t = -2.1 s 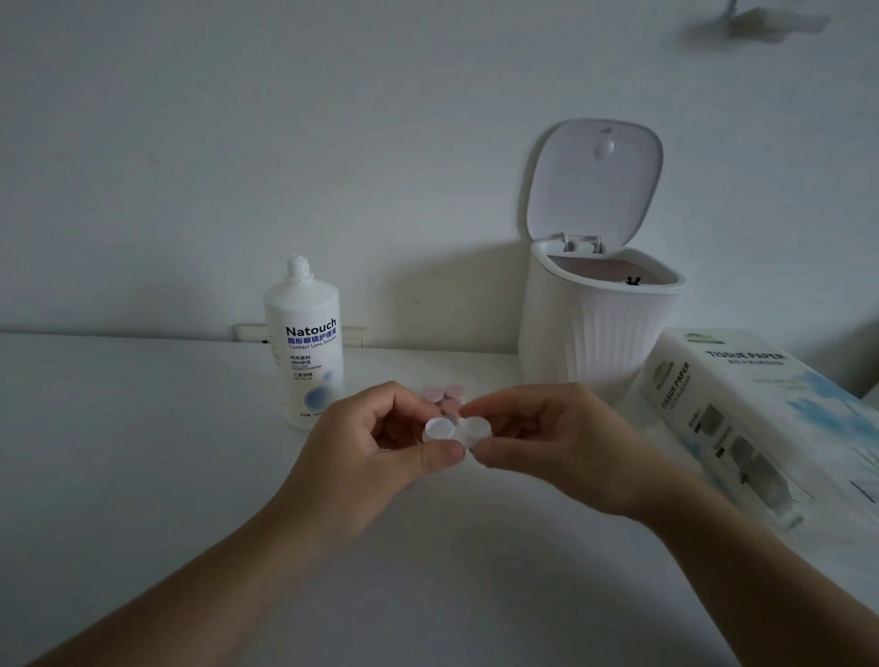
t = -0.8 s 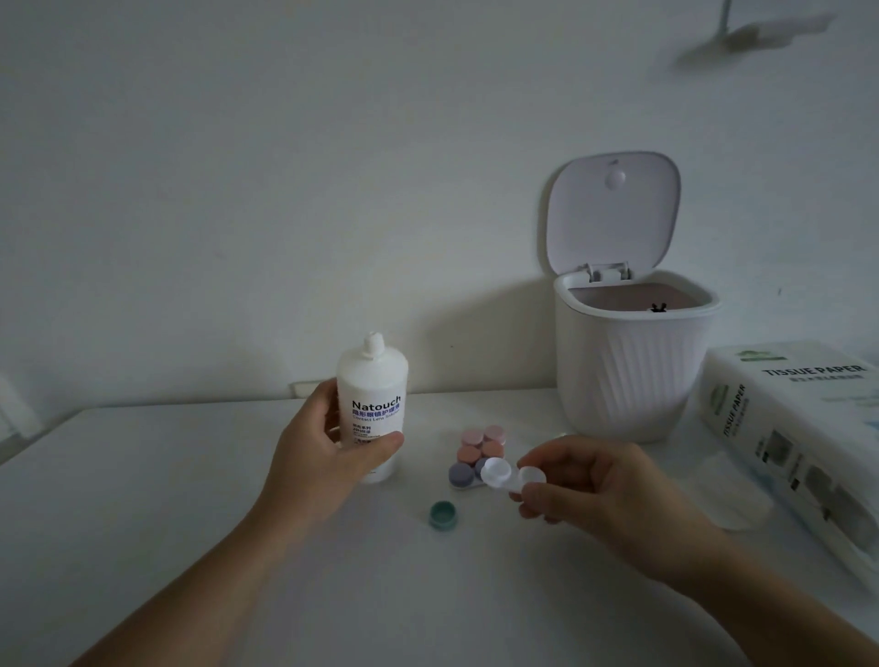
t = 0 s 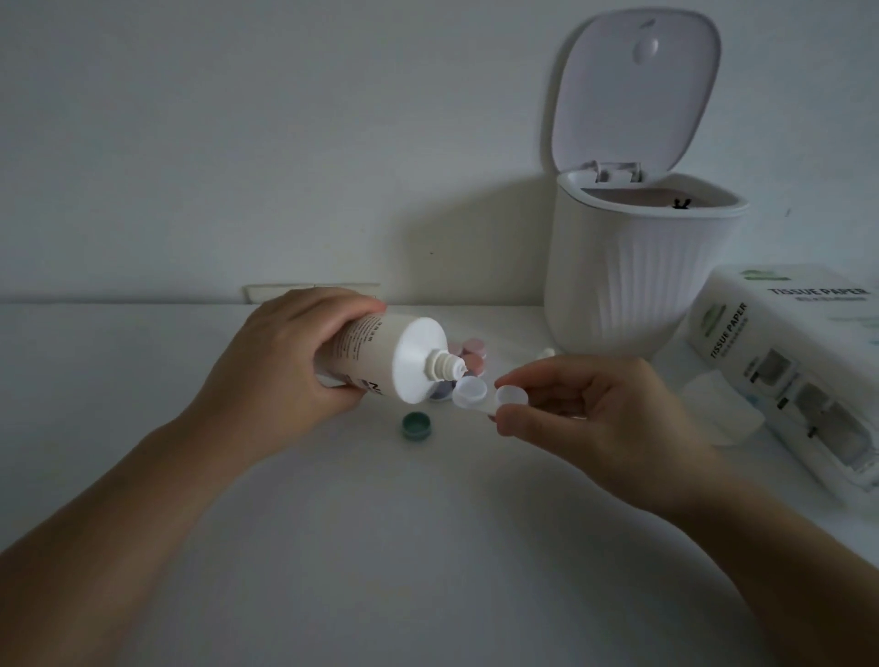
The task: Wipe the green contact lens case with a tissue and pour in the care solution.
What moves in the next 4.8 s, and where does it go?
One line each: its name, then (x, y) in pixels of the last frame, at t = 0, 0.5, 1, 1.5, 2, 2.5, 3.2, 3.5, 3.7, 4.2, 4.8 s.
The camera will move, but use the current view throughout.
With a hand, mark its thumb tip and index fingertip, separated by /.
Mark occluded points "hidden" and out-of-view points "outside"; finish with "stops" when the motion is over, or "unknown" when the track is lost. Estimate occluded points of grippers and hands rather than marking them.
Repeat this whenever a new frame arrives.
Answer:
white contact lens solution bottle: (380, 353) (383, 351) (379, 349) (378, 347) (379, 347) (377, 347) (357, 321) (355, 322) (353, 321) (361, 324) (363, 332)
white base of the green lens case: (490, 397) (488, 407) (484, 411) (481, 412) (482, 411) (486, 405) (497, 464) (502, 475) (501, 477) (485, 468) (482, 460)
left hand: (355, 387)/(375, 308) (346, 379)/(376, 307) (344, 368)/(374, 302) (345, 366)/(374, 303) (346, 367)/(372, 301) (346, 378)/(372, 304) (367, 371)/(350, 295) (369, 370)/(350, 299) (367, 369)/(348, 298) (369, 375)/(353, 303) (372, 381)/(360, 302)
right hand: (501, 413)/(493, 391) (493, 421)/(491, 399) (491, 426)/(489, 406) (491, 426)/(489, 406) (492, 426)/(490, 406) (495, 422)/(490, 400) (512, 474)/(497, 439) (518, 484)/(503, 436) (532, 483)/(547, 462) (478, 498)/(511, 462) (483, 477)/(486, 451)

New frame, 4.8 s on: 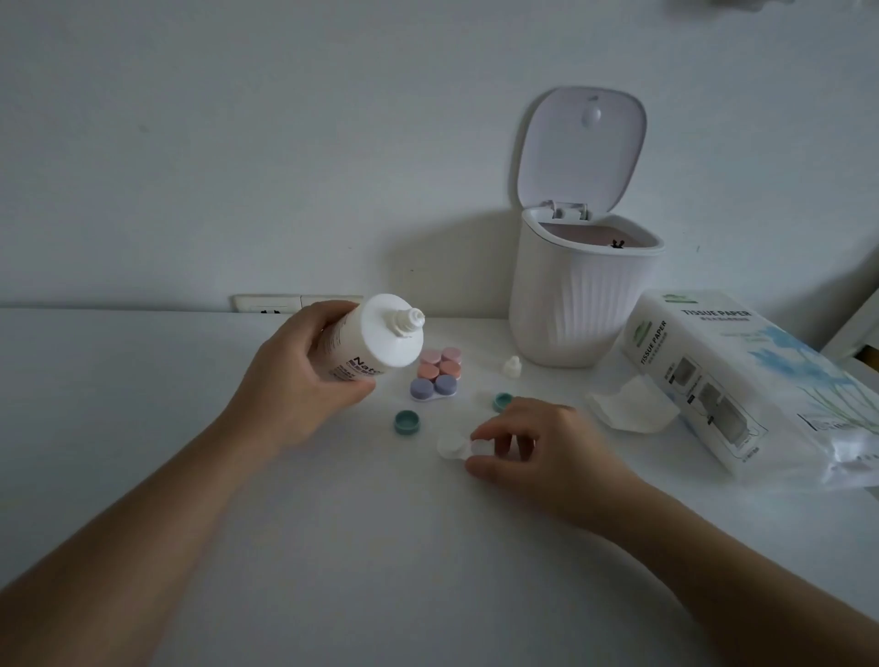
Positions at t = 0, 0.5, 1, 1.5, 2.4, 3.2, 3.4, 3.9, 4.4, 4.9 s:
white contact lens solution bottle: (363, 341) (372, 349) (380, 364) (384, 366) (387, 365) (385, 363) (381, 359) (353, 323) (334, 322) (343, 312)
white base of the green lens case: (466, 447) (473, 408) (471, 410) (471, 413) (472, 417) (472, 414) (472, 412) (478, 403) stops
left hand: (369, 384)/(362, 316) (369, 385)/(366, 320) (351, 389)/(374, 327) (354, 386)/(380, 327) (355, 379)/(380, 324) (355, 381)/(380, 325) (359, 386)/(375, 324) (374, 364)/(346, 308) (371, 350)/(329, 311) (430, 370)/(419, 324)
right hand: (467, 460)/(467, 440) (482, 417)/(475, 409) (479, 423)/(476, 414) (477, 426)/(471, 415) (473, 428)/(477, 421) (474, 427)/(480, 421) (477, 422)/(478, 416) (488, 413)/(479, 403) stops

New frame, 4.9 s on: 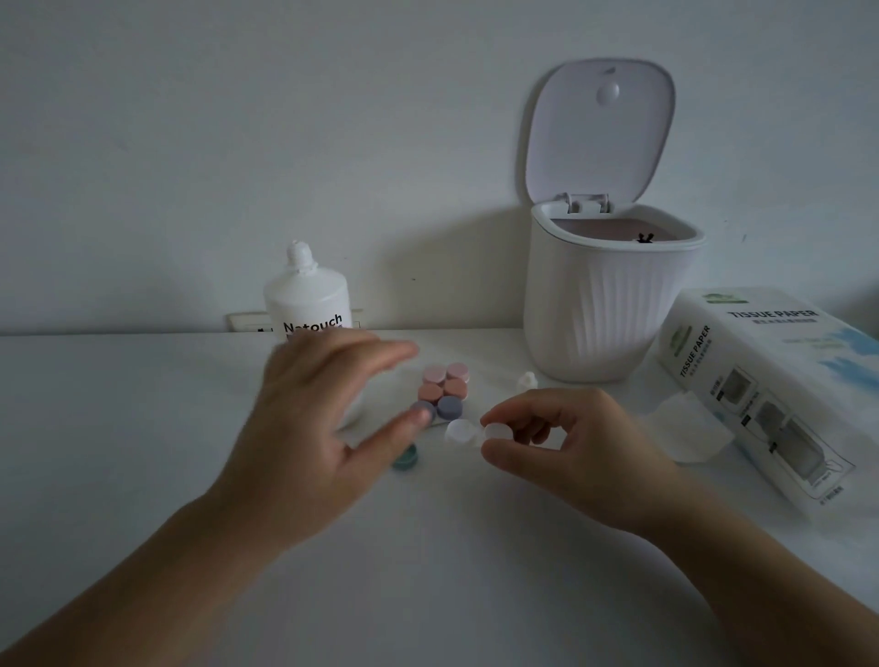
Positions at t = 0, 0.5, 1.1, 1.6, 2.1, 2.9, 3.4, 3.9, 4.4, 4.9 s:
white base of the green lens case: (479, 435) (469, 449) (455, 454) stops
green lens case cap: hidden hidden hidden (518, 427) (509, 402) (475, 442) stops
left hand: (417, 399)/(405, 344) (465, 479)/(456, 438) (452, 472)/(445, 453) (447, 471)/(441, 452) (445, 469)/(442, 452) (450, 470)/(445, 441) (453, 474)/(447, 453) stops
right hand: (486, 448)/(482, 432) (478, 467)/(467, 440) (498, 428)/(489, 407) (498, 444)/(509, 416) (503, 416)/(501, 392) (478, 461)/(453, 414) (467, 478)/(471, 438) stops

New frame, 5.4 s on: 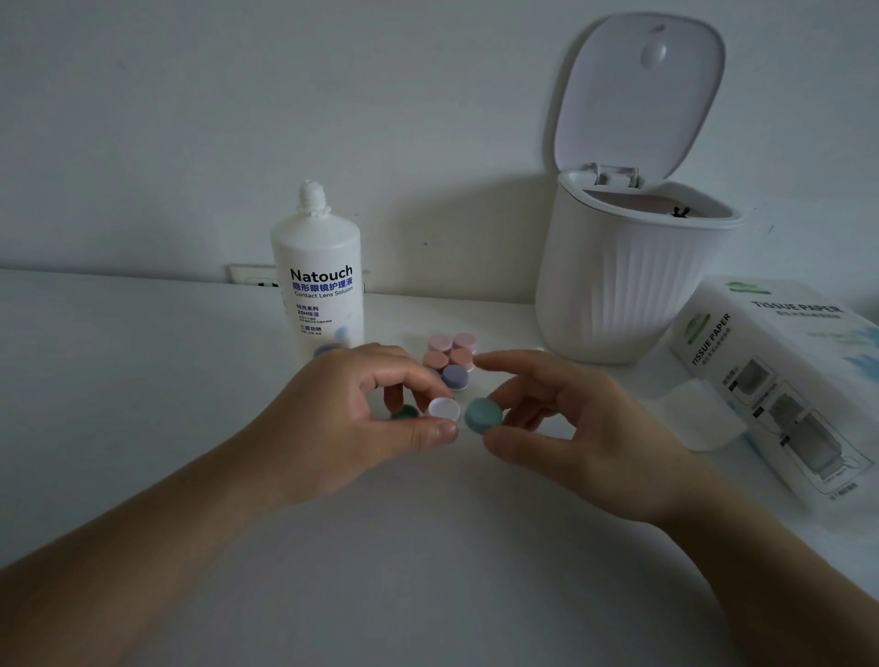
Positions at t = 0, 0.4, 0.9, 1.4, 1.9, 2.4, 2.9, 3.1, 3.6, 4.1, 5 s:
green lens case cap: (405, 413) (405, 413) (405, 413) (405, 413) (405, 413) (426, 410) (449, 407) (451, 410) (452, 407) (453, 405) (448, 413)
left hand: (458, 435)/(456, 414) (459, 436)/(454, 416) (467, 438)/(453, 415) (459, 443)/(448, 423) (429, 437)/(433, 384) (418, 360)/(444, 349) (467, 440)/(446, 397) (460, 440)/(455, 400) (464, 440)/(453, 384) (462, 439)/(458, 381) (452, 439)/(453, 402)
right hand: (486, 438)/(471, 366) (484, 435)/(466, 380) (474, 447)/(479, 395) (475, 442)/(471, 415) (479, 436)/(475, 414) (480, 434)/(476, 410) stops

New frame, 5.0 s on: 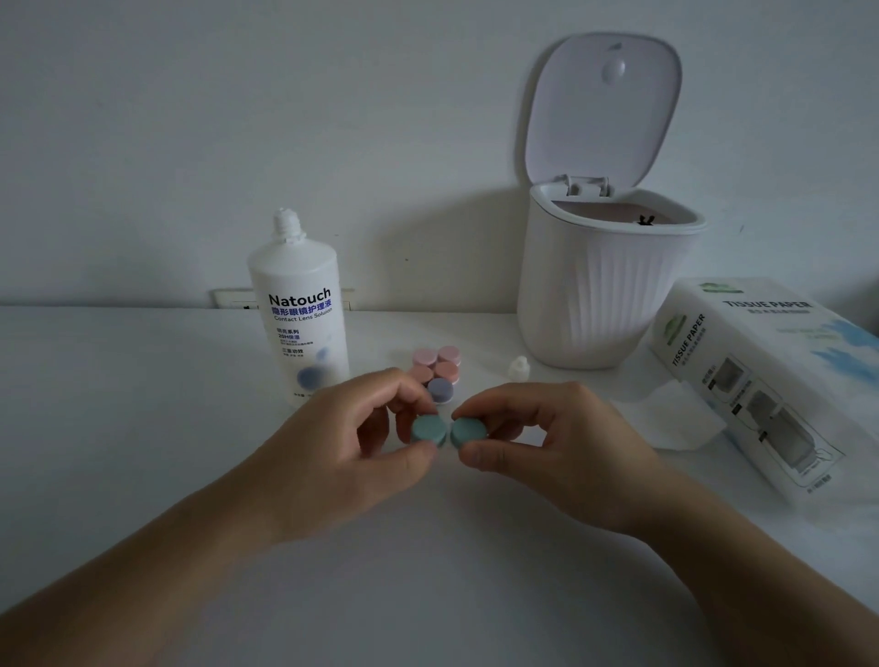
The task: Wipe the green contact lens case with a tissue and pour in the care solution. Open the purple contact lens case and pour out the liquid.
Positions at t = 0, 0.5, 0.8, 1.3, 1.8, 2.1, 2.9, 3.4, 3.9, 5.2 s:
white base of the green lens case: (449, 437) (446, 440) (448, 433) (445, 446) (435, 454) (330, 451) (198, 424) stops
green lens case cap: (468, 432) (466, 436) (467, 428) (466, 438) (455, 446) (353, 437) (213, 408) stops
green lens case cap: (429, 429) (425, 431) (428, 424) (423, 440) (415, 451) (306, 447) (179, 427) stops
purple contact lens case: (433, 391) (433, 391) (433, 391) (433, 391) (433, 391) (433, 391) (424, 400) (444, 423) (450, 464) (452, 472)
purple lens case cap: (439, 389) (439, 389) (439, 389) (439, 389) (439, 389) (439, 389) (438, 396) (461, 424) (468, 460) (469, 468)
left hand: (433, 454)/(435, 417) (442, 461)/(432, 429) (459, 456)/(439, 421) (437, 471)/(429, 440) (434, 472)/(436, 440) (328, 467)/(330, 432) (218, 437)/(177, 419) (402, 460)/(397, 403) (447, 482)/(441, 453) (455, 493)/(444, 466)
right hand: (454, 453)/(449, 422) (454, 459)/(446, 429) (456, 450)/(448, 420) (457, 464)/(445, 425) (446, 465)/(431, 435) (463, 406)/(463, 402) (426, 399)/(465, 406) (446, 426)/(464, 425) (456, 472)/(476, 459) (454, 475)/(471, 472)

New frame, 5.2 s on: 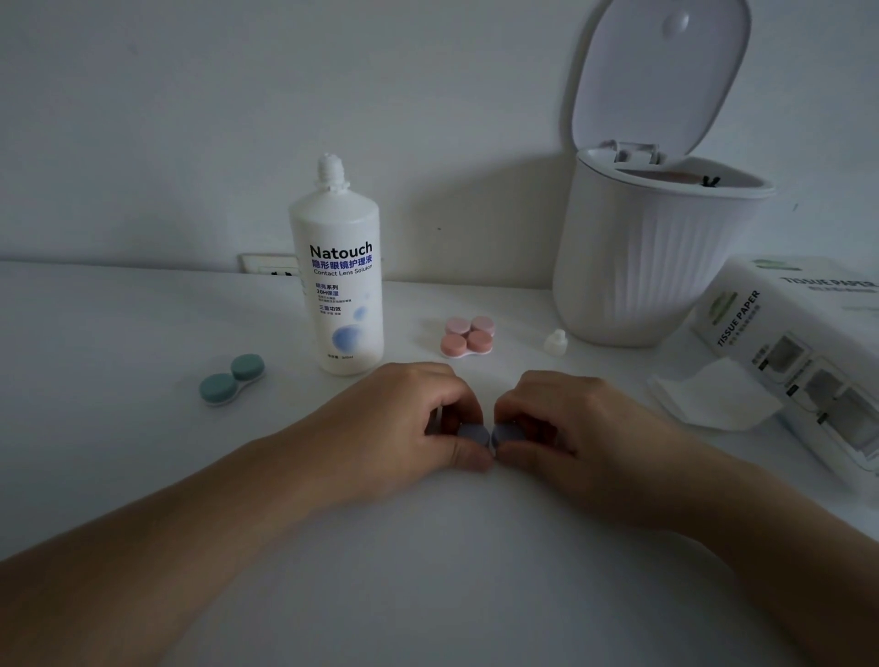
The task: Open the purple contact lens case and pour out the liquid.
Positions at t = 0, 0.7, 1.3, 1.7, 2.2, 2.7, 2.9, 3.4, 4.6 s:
purple lens case cap: (508, 436) (508, 438) (509, 437) (510, 435) (511, 438) (533, 384) (532, 395) (527, 397) (524, 393)
right hand: (493, 442)/(510, 441) (494, 444)/(500, 438) (499, 445)/(496, 425) (494, 451)/(496, 427) (501, 453)/(495, 436) (521, 401)/(520, 385) (526, 407)/(528, 390) (517, 409)/(505, 386) (503, 458)/(510, 436)

